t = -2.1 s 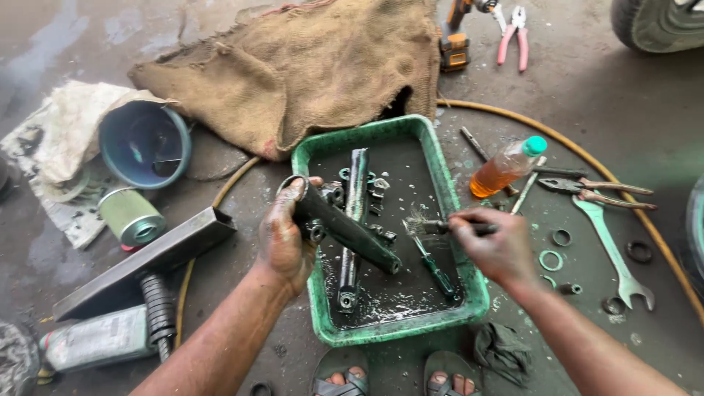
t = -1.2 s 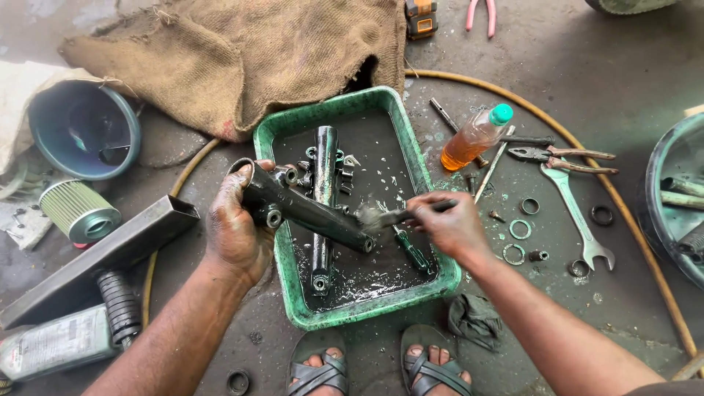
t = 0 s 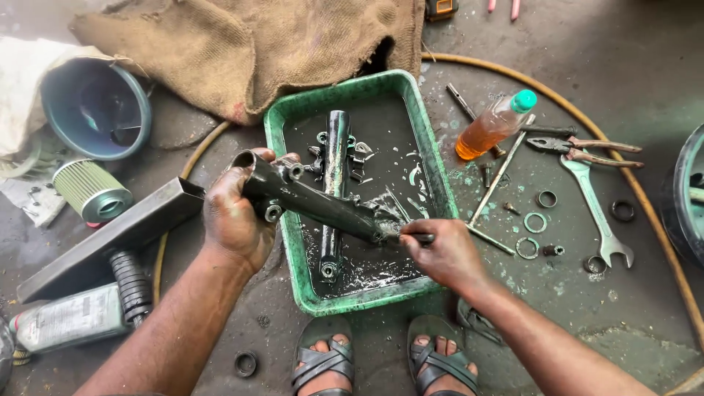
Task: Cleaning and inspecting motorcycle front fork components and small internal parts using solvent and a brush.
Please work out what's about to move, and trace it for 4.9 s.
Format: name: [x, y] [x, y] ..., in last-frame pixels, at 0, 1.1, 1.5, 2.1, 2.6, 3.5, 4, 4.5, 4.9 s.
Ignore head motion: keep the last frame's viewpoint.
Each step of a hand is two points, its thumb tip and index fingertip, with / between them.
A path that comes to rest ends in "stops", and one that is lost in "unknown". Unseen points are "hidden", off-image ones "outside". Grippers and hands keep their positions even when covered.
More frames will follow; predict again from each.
black fork outer tube: [313, 202] [322, 211] [332, 224] [330, 230] [317, 216] [315, 224] [334, 225] [313, 191] [306, 196]
black-handled paintbrush: [405, 235] [426, 223] [426, 222] [429, 230] [426, 187] [407, 207] [425, 223] [421, 228] [410, 226]
left hand: [246, 168]/[268, 151] [265, 191]/[293, 173] [302, 217]/[330, 186] [286, 200]/[313, 177] [208, 139]/[279, 166] [233, 154]/[279, 181] [318, 218]/[293, 175] [341, 243]/[329, 203] [340, 275]/[354, 261]
right hand: [407, 236]/[404, 228] [424, 229]/[421, 214] [423, 231]/[420, 215] [425, 238]/[422, 221] [450, 190]/[442, 175] [434, 208]/[426, 198] [432, 248]/[423, 226] [455, 260]/[420, 234] [435, 237]/[416, 224]

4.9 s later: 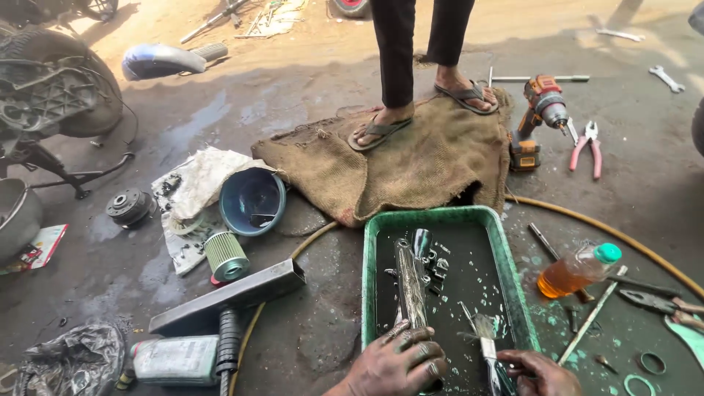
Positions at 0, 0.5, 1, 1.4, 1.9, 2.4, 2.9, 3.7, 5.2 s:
black fork outer tube: [410, 295] [416, 295] [394, 287] [388, 289] [399, 280] [391, 293] [402, 283] [402, 291] [402, 291]
black-handled paintbrush: [491, 358] [500, 369] [490, 365] [496, 359] [496, 359] [496, 359] [496, 359] [496, 359] [496, 344]
damper rod with small spring: [550, 250] [550, 250] [550, 250] [550, 250] [550, 250] [582, 250] [690, 317] outside [431, 361]
left hand: [428, 376]/[443, 366] outside/[441, 381] [404, 373]/[412, 359] [387, 343]/[395, 341] [389, 348]/[407, 336] [379, 369]/[389, 344] [398, 354]/[415, 344] [443, 393]/[445, 364] [438, 340]/[435, 338]
right hand: [521, 375]/[500, 353] [518, 382]/[507, 361] [530, 379]/[522, 363] outside/[685, 385] [618, 297]/[624, 282] [609, 282]/[598, 263] outside/[688, 343] outside/[491, 384] [498, 363]/[490, 344]

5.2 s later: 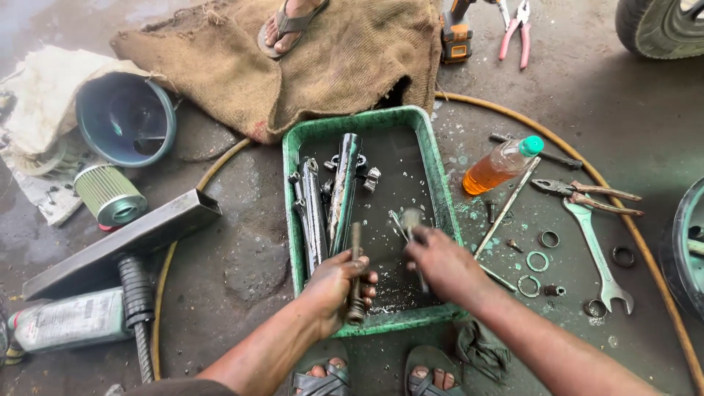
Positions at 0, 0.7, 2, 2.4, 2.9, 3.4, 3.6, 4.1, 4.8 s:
black-handled paintbrush: [416, 244] [411, 256] [391, 260] [388, 256] [429, 234] [395, 253] [410, 240] [368, 264] [368, 301]
damper rod with small spring: [355, 275] [350, 272] [331, 256] [331, 257] [345, 251] [344, 249] [339, 249] [331, 251] [340, 252]
left hand: [359, 257]/[357, 253] [331, 251]/[358, 256] [332, 263]/[338, 232] [329, 269]/[335, 234] [326, 259]/[329, 236] [324, 242]/[318, 246] [322, 246]/[326, 247] [328, 249]/[334, 257] [325, 257]/[325, 255]
right hand: [417, 264]/[410, 248] [409, 260]/[397, 257] [386, 263]/[376, 253] [393, 255]/[384, 247] [418, 235]/[412, 228] [394, 256]/[386, 250] [400, 245]/[391, 237] [359, 266]/[345, 245] [356, 280]/[349, 282]

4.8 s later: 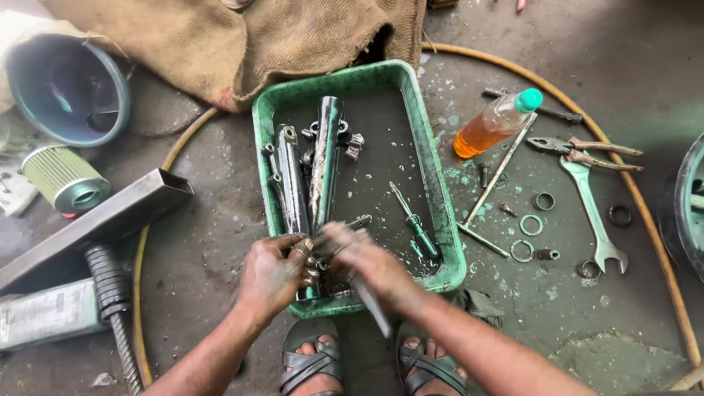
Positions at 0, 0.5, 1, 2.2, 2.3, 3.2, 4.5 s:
black-handled paintbrush: [359, 284] [372, 271] [364, 299] [399, 211] [415, 198] [387, 250] [389, 236]
damper rod with small spring: [324, 239] [324, 239] [311, 253] [340, 249] [343, 252] [316, 253] [319, 234]
left hand: [307, 246]/[308, 242] [316, 251]/[308, 238] [309, 262]/[303, 228] [327, 258]/[344, 239] [332, 260]/[343, 240] [333, 263]/[334, 244] [304, 225]/[312, 220]
right hand: [343, 267]/[336, 269] [347, 258]/[338, 244] [346, 281]/[329, 264] [369, 236]/[358, 228] [386, 219]/[378, 212] [346, 268]/[334, 261] [381, 244]/[374, 233]

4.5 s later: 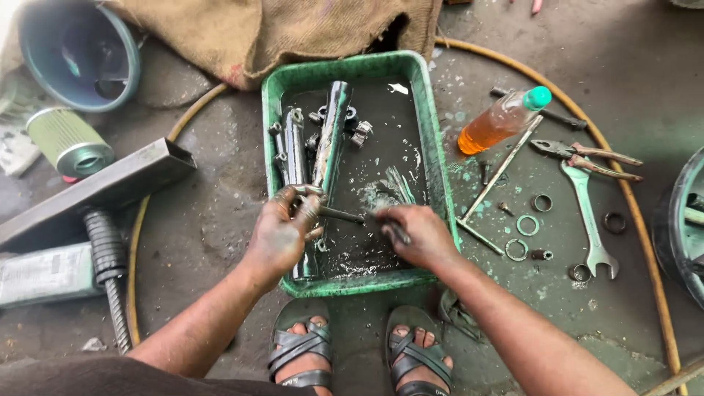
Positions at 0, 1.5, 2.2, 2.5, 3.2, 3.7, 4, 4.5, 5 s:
black-handled paintbrush: [391, 223] [372, 260] stops
damper rod with small spring: [326, 210] [331, 208] [358, 144] [384, 120] [367, 124] [370, 128] [368, 137] [393, 144] [426, 146]
green-handled screwdriver: hidden [406, 209] [470, 68] [456, 58] [435, 141] [395, 132] [416, 132] [458, 166] [508, 186]
left hand: [312, 198]/[319, 196] [324, 201]/[331, 208] [333, 131]/[347, 134] [381, 127]/[393, 124] [360, 118]/[372, 108] [369, 121]/[380, 111] [374, 119]/[378, 118] [385, 126]/[405, 132] [417, 122]/[427, 124]
right hand: [385, 228]/[378, 216] [418, 239]/[408, 211] [486, 77]/[451, 86] [471, 77]/[460, 70] [460, 153]/[470, 133] [396, 156]/[414, 128] [398, 144]/[422, 108] [459, 190]/[480, 169] [504, 191]/[514, 177]

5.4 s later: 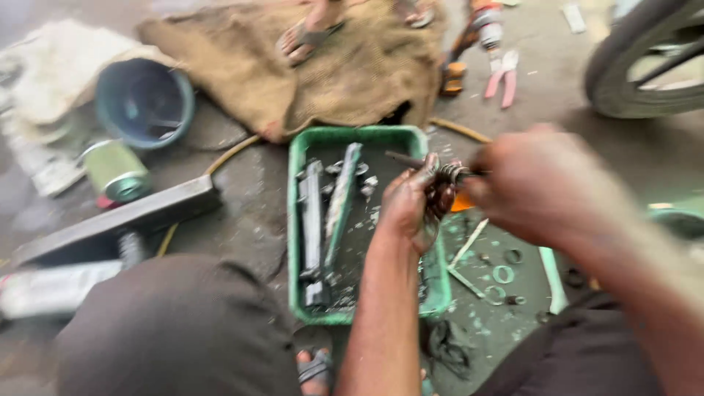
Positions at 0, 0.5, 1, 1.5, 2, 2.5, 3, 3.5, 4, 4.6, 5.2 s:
damper rod with small spring: [429, 167] [376, 162] [395, 166] [397, 164] [408, 173] [455, 166] [439, 172] [452, 172] [433, 164] [452, 162] [415, 185]
green-handled screwdriver: [479, 173] [470, 136] [492, 128] [514, 123] [497, 133] [543, 73] [651, 64] [565, 72] [544, 71] [519, 75] [551, 64]
left hand: [432, 156]/[441, 165] [389, 167]/[401, 183] [397, 176]/[399, 156] [398, 177]/[409, 149] [412, 187]/[410, 164] [462, 156]/[466, 167] [453, 167]/[455, 163] [458, 176]/[468, 157] [446, 167]/[452, 149] [464, 154]/[473, 148] [407, 154]/[423, 146]
right hand: [470, 185]/[480, 178] [482, 144]/[485, 120] [500, 119]/[511, 104] [528, 105]/[541, 92] [500, 126]/[522, 94] [560, 18]/outside outside [587, 20]/outside [573, 10]/outside [532, 27]/outside outside

